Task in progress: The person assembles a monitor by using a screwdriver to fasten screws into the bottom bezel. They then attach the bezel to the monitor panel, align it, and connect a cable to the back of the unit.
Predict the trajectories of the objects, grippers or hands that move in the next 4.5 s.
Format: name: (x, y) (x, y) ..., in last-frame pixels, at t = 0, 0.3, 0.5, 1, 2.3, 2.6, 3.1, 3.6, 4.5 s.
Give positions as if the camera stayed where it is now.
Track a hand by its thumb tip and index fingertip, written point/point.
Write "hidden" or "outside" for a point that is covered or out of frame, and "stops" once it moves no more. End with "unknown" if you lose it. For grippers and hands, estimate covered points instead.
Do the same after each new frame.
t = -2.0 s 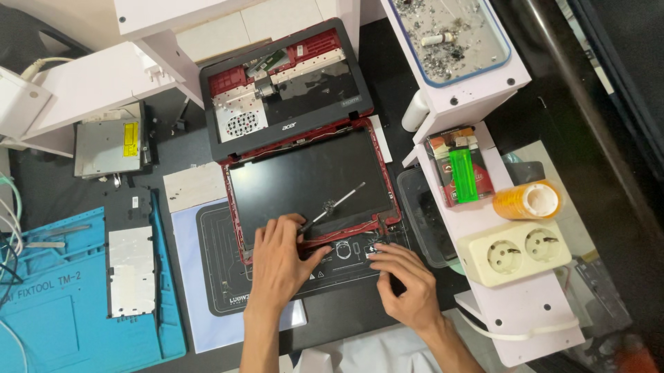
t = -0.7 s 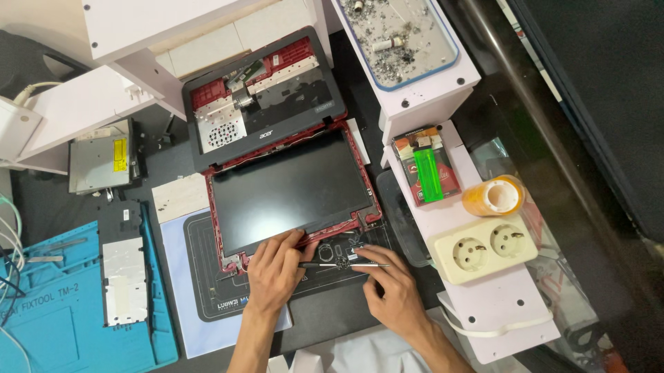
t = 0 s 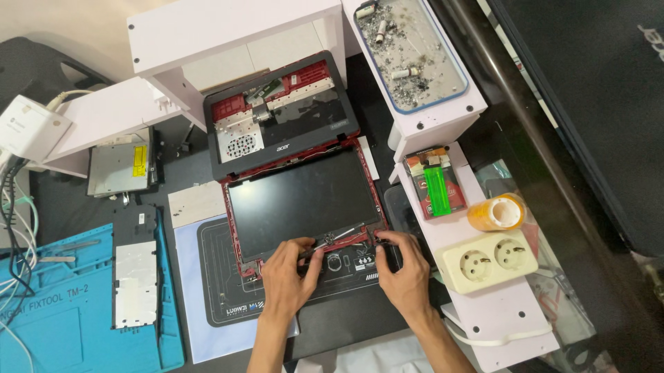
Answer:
black-handled screwdriver: (322, 245) (317, 242) (318, 240) (321, 244) (332, 234) (367, 240) (366, 231) (334, 232) (305, 245)
left hand: (320, 248)/(308, 246) (318, 249)/(305, 245) (317, 249)/(306, 244) (308, 252)/(308, 245) (335, 259)/(323, 250) (362, 254)/(355, 250) (357, 251)/(350, 246) (321, 253)/(318, 253) (281, 257)/(272, 248)
right hand: (380, 247)/(383, 234) (378, 250)/(372, 238) (379, 252)/(372, 234) (380, 255)/(369, 233) (375, 250)/(375, 241) (375, 247)/(376, 236) (374, 247)/(374, 237) (364, 245)/(369, 234) (340, 244)/(345, 228)

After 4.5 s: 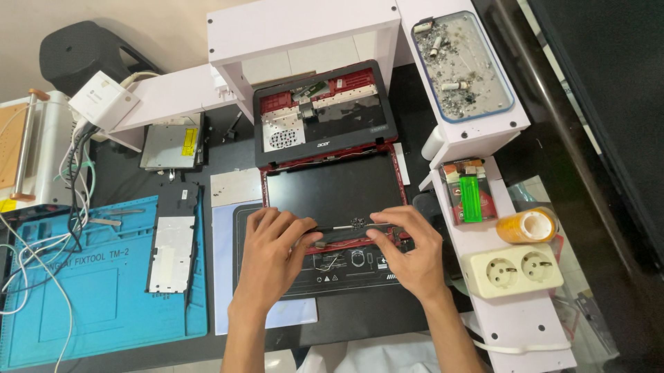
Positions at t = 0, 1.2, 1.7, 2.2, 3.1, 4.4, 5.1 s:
black-handled screwdriver: (340, 228) (349, 216) (355, 222) (378, 219) hidden hidden hidden
left hand: (318, 236)/(311, 226) (319, 231)/(310, 223) (324, 238)/(315, 227) (344, 239)/(350, 228) (385, 230)/(387, 224) (404, 235)/(405, 230) (388, 232)/(389, 226)
right hand: (372, 232)/(378, 217) (397, 220)/(395, 219) (398, 225)/(393, 223) (406, 241)/(416, 231) (398, 243)/(405, 224) (400, 248)/(407, 231) (403, 249)/(405, 231)

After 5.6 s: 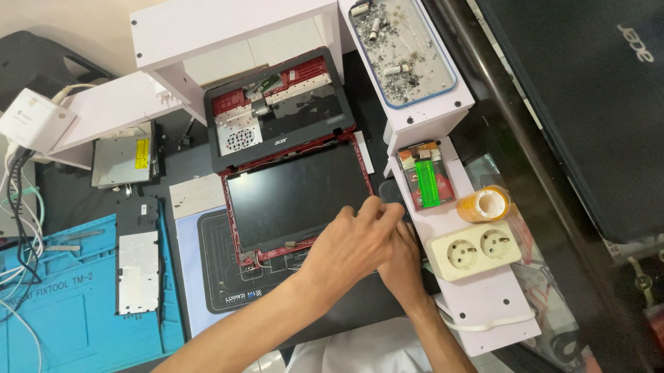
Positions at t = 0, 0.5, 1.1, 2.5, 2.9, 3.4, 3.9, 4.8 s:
black-handled screwdriver: hidden hidden (176, 246) (200, 236) stops
red laptop lid with LCD panel: (300, 199) (299, 200) (293, 204) (300, 209) (252, 232) (272, 238) (219, 240) (301, 213)
left hand: (365, 236)/(363, 232) (353, 234)/(352, 230) (190, 264)/(191, 265) (238, 246)/(230, 249) (186, 288)/(169, 281) (175, 314)/(164, 308) (147, 304)/(142, 301) (236, 252)/(232, 245)
right hand: (372, 245)/(375, 222) (375, 240)/(375, 225) (365, 243)/(368, 231) (371, 226)/(379, 204) (344, 254)/(351, 221) (330, 240)/(345, 190) (323, 258)/(333, 209) (397, 227)/(399, 209)

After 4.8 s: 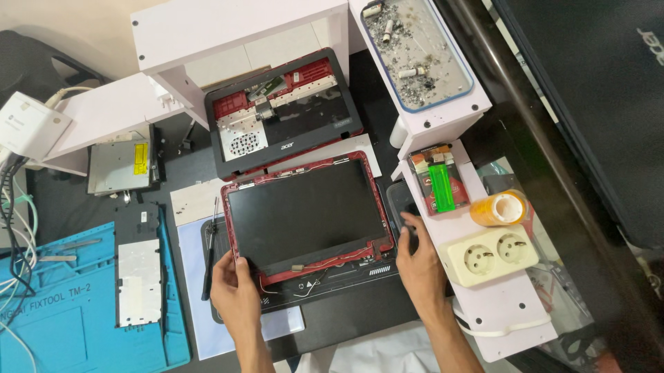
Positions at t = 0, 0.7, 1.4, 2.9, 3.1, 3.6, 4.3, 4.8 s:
red laptop lid with LCD panel: (305, 219) (310, 214) (309, 215) (317, 214) (317, 213) (318, 215) (314, 216) (309, 221)
left hand: (239, 259)/(234, 253) (254, 256)/(237, 248) (253, 259)/(235, 249) (257, 260)/(240, 250) (257, 260)/(240, 250) (256, 261)/(242, 252) (269, 259)/(263, 247) (301, 264)/(299, 256)
right hand: (404, 231)/(405, 213) (407, 218)/(407, 212) (405, 220)/(408, 216) (405, 223)/(410, 214) (404, 222)/(408, 213) (401, 217)/(407, 205) (386, 223)/(390, 220) (310, 254)/(307, 256)

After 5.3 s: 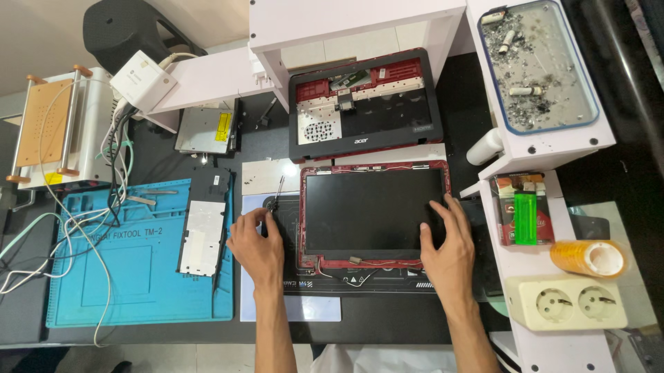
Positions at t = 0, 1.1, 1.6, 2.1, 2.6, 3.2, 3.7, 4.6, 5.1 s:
black Acer screen bezel: (363, 104) (363, 99) (364, 95) (365, 91) (368, 105) (366, 212) (372, 208) stops
left hand: (268, 215)/(265, 212) (294, 145)/(287, 142) (289, 137)/(285, 133) (284, 144)/(286, 140) (283, 171)/(285, 165) (283, 263)/(282, 256) (296, 255)/(292, 249) stops
right hand: (425, 225)/(434, 200) (443, 129)/(447, 114) (444, 115)/(450, 104) (447, 103)/(443, 97) (445, 148)/(450, 138) (441, 267)/(452, 252) (461, 256)/(463, 243) (461, 250)/(461, 235) (460, 250)/(462, 235)

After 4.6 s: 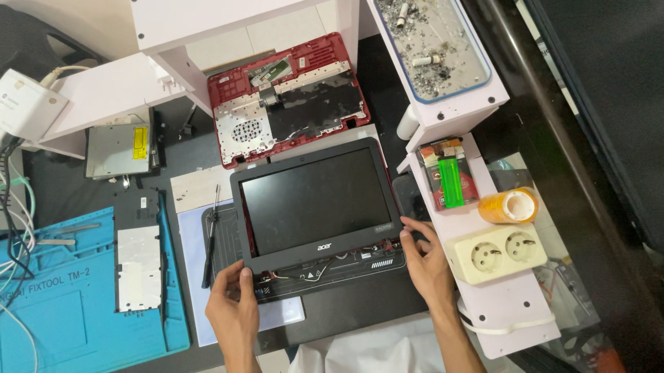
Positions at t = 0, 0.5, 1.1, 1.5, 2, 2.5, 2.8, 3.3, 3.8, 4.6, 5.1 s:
left hand: (246, 271)/(242, 265) (246, 269)/(244, 263) (253, 264)/(243, 263) (251, 264)/(241, 264) (254, 263)/(244, 263) stops
right hand: (405, 233)/(403, 219) (404, 233)/(403, 218) (396, 237)/(400, 219) (395, 235)/(402, 219) (399, 235)/(405, 222) (396, 236)/(404, 221) (378, 256)/(380, 244) (384, 260)/(379, 255) (393, 237)/(402, 214) stops

